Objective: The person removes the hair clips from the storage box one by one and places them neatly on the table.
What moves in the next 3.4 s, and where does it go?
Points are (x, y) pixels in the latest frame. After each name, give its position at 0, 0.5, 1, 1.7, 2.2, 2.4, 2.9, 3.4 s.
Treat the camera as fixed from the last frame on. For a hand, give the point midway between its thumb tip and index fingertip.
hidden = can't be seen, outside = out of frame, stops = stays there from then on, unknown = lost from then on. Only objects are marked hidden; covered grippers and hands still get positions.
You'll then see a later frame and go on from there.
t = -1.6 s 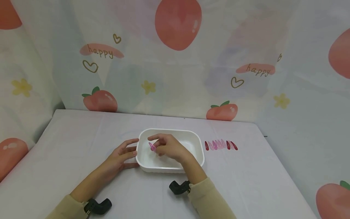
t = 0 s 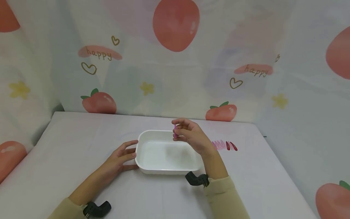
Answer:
pink hair clip: (176, 131) (196, 137) (215, 141) (232, 140) (240, 143) stops
right hand: (180, 127) (201, 132) (219, 132) (236, 134) (245, 137) (247, 139) (245, 142) (245, 142)

